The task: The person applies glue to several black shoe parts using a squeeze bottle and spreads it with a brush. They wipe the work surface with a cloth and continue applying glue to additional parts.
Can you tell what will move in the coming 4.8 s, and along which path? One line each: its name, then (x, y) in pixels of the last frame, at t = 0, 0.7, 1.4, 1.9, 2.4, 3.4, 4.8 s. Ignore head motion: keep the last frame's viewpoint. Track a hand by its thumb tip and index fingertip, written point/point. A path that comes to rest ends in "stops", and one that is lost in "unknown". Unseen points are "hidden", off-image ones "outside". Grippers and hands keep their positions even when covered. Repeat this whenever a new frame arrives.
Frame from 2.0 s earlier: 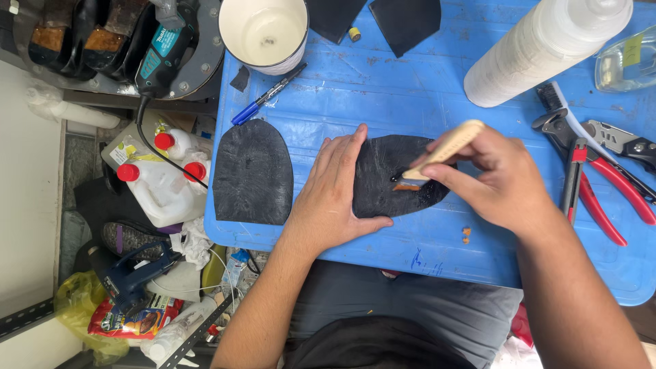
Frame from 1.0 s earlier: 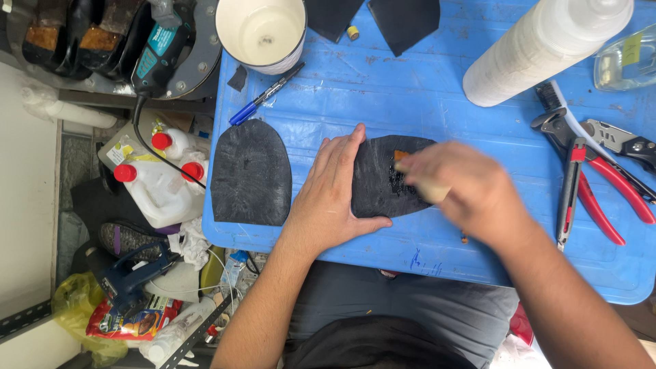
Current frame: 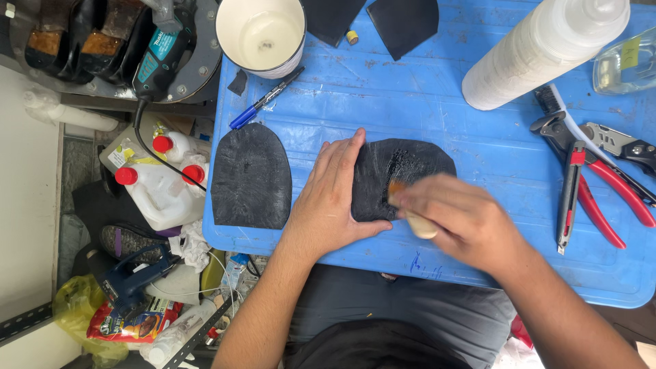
wooden-handled brush: (412, 212) (452, 151) (563, 167) (518, 162) (510, 157) (532, 168) (551, 132)
large black half sole: (398, 176) (398, 188) (489, 54) outside outside outside outside
white glue squeeze bottle: (541, 51) (541, 51) (541, 51) (541, 51) (541, 51) (541, 51) (528, 88)
small black heel piece: (404, 25) (404, 25) (404, 25) (404, 25) (404, 25) (419, 144) (421, 160)
left hand: (389, 228)/(358, 127) (390, 232)/(361, 131) (390, 133)/(375, 21) (512, 13)/outside (531, 8)/outside (415, 193)/(404, 107) (405, 194)/(391, 131)
right hand: (411, 222)/(404, 204) (436, 155)/(438, 153) (541, 163)/(559, 150) (495, 166)/(504, 160) (486, 162)/(495, 154) (598, 100)/(530, 114) (495, 111)/(538, 82)

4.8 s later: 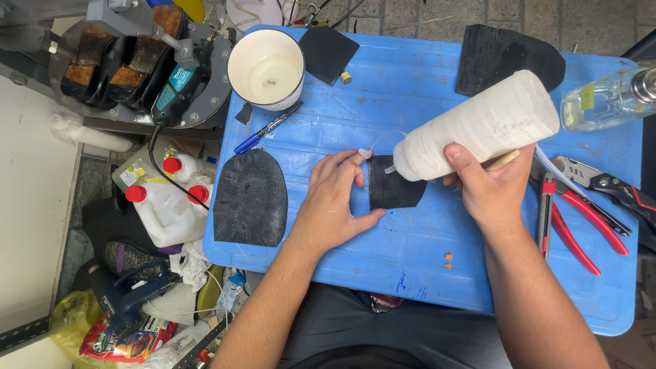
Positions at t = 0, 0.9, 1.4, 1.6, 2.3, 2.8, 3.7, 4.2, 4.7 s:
wooden-handled brush: (498, 163) (518, 163) (494, 177) (488, 175) (487, 179) (473, 155) (460, 165) (463, 159) (433, 161)
white glue squeeze bottle: (477, 127) (498, 126) (471, 143) (469, 138) (492, 128) (511, 95) (512, 88) stops
small black heel piece: (395, 184) (402, 181) (391, 184) (394, 185) (398, 182) (386, 203) (388, 198) (382, 192) (382, 192)
left hand: (381, 213)/(368, 157) (381, 216)/(354, 198) (381, 216)/(357, 192) (381, 216)/(365, 160) (380, 216)/(367, 156) (373, 228)/(366, 163) (384, 235)/(365, 166) (387, 232)/(361, 166) (388, 232)/(360, 168)
right hand: (452, 144)/(487, 123) (472, 141)/(519, 118) (446, 160)/(477, 132) (444, 155)/(481, 126) (506, 119)/(485, 123) (533, 97)/(475, 92) (498, 128)/(462, 147) (443, 161)/(449, 158) (413, 161)/(419, 157)

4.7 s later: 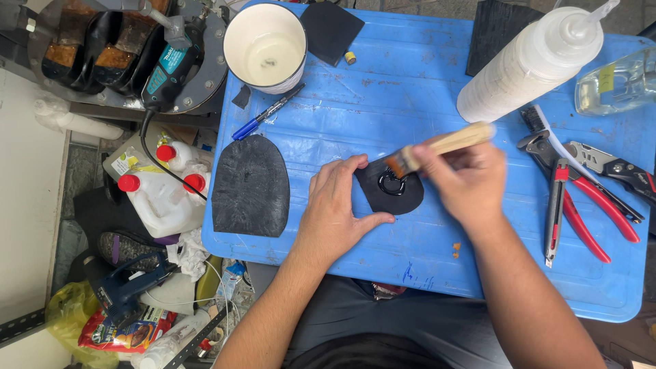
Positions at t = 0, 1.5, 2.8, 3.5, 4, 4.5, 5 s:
wooden-handled brush: (441, 147) (441, 169) (470, 158) (435, 176) (430, 178) (453, 169) (441, 181)
small black heel piece: (391, 184) (392, 186) (385, 189) (386, 188) (384, 187) (386, 191) (381, 196)
left hand: (393, 223)/(363, 156) (411, 230)/(361, 138) (413, 219)/(345, 160) (388, 222)/(368, 139) (405, 213)/(357, 153) (412, 233)/(349, 139) (370, 228)/(386, 133)
right hand: (419, 147)/(426, 142) (423, 169)/(430, 170) (446, 149)/(452, 156) (412, 174)/(434, 166) (407, 175)/(428, 167) (429, 164)/(454, 155) (415, 178)/(436, 169)

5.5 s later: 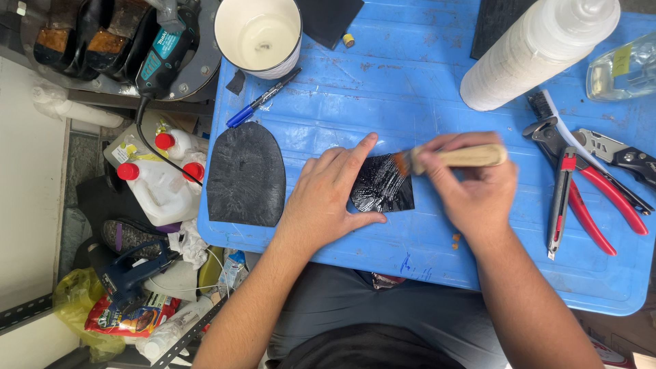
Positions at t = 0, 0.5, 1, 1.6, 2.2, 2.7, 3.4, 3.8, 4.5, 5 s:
wooden-handled brush: (451, 158) (456, 152) (450, 163) (467, 155) (439, 161) (428, 169) (439, 171) (407, 184) (448, 161) (478, 155)
small black heel piece: (383, 184) (384, 184) (382, 178) (381, 170) (376, 176) (374, 174) (371, 185) (369, 188) (374, 183) (373, 179)
left hand: (383, 227)/(372, 133) (391, 227)/(363, 140) (405, 215)/(354, 144) (410, 223)/(345, 121) (371, 215)/(341, 124) (386, 216)/(339, 152) (397, 223)/(327, 152) (369, 232)/(363, 131) (391, 217)/(343, 155) (404, 231)/(327, 144)
right hand: (425, 156)/(445, 148) (430, 144)/(454, 143) (423, 156)/(447, 150) (443, 146)/(473, 144) (421, 158)/(439, 154) (409, 170)/(425, 162) (416, 169)/(434, 160) (390, 191)/(402, 180) (419, 155)/(435, 156) (450, 143)/(476, 139)

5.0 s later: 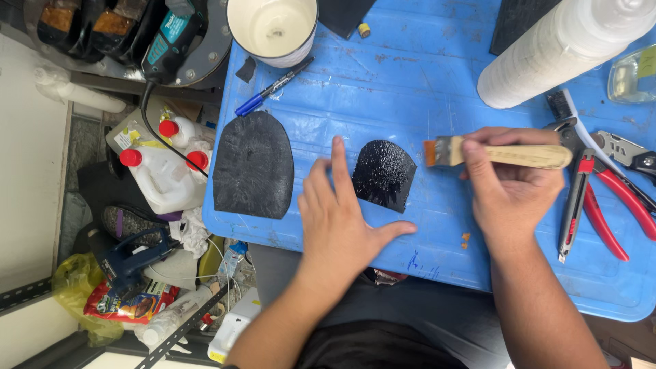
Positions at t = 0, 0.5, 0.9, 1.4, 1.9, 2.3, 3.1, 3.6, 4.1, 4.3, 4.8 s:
wooden-handled brush: (496, 154) (425, 180) (461, 166) (482, 158) (492, 152) (489, 153) (447, 156) (469, 136) (464, 160) (417, 181) (462, 164)
small black heel piece: (384, 175) (379, 176) (382, 180) (383, 179) (382, 179) (364, 173) (381, 176) (380, 175) (385, 180) (379, 180) (399, 161)
left hand: (414, 229)/(339, 138) (374, 219)/(371, 121) (381, 215)/(354, 132) (395, 204)/(344, 145) (380, 231)/(369, 125) (397, 250)/(313, 161) (381, 221)/(376, 192) (383, 221)/(380, 196) (369, 216)/(366, 180) (380, 229)/(347, 149) (383, 218)/(369, 121)
right hand: (467, 139)/(496, 137) (405, 175)/(421, 168) (431, 154)/(452, 153) (440, 151)/(461, 153) (465, 143)/(492, 145) (460, 146)/(486, 144) (422, 155)/(443, 145) (437, 129)/(456, 129) (438, 155)/(457, 147) (394, 182)/(408, 172) (435, 158)/(455, 155)

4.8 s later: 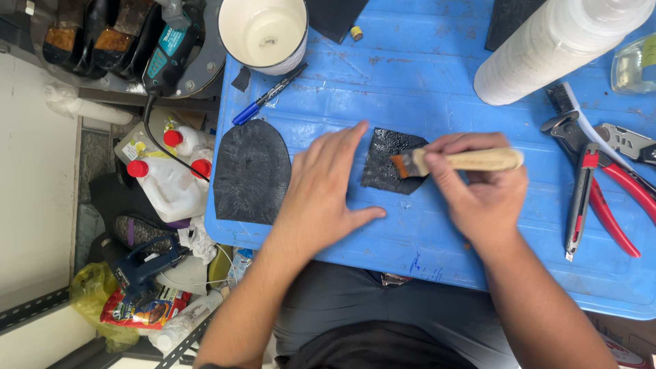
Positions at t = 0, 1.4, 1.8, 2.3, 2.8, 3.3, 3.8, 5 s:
wooden-handled brush: (457, 161) (444, 146) (452, 151) (475, 141) (502, 138) (501, 144) (484, 147) (519, 137)
small black heel piece: (394, 161) (396, 184) (397, 182) (400, 176) (391, 169) (443, 28) (435, 24) (435, 24)
small black heel piece: (335, 16) (335, 16) (335, 16) (335, 16) (335, 16) (335, 16) outside (423, 152)
left hand: (382, 219)/(362, 123) (375, 222)/(392, 126) (381, 223)/(385, 127) (391, 220)/(375, 131) (397, 210)/(355, 134) (448, 79)/outside (371, 9)/outside (410, 182)/(390, 107)
right hand: (430, 156)/(449, 153) (427, 150)/(439, 142) (428, 151)/(445, 142) (448, 132)/(465, 131) (477, 134)/(503, 130) (478, 140)/(504, 131) (475, 138)/(481, 136) (653, 76)/(505, 69)

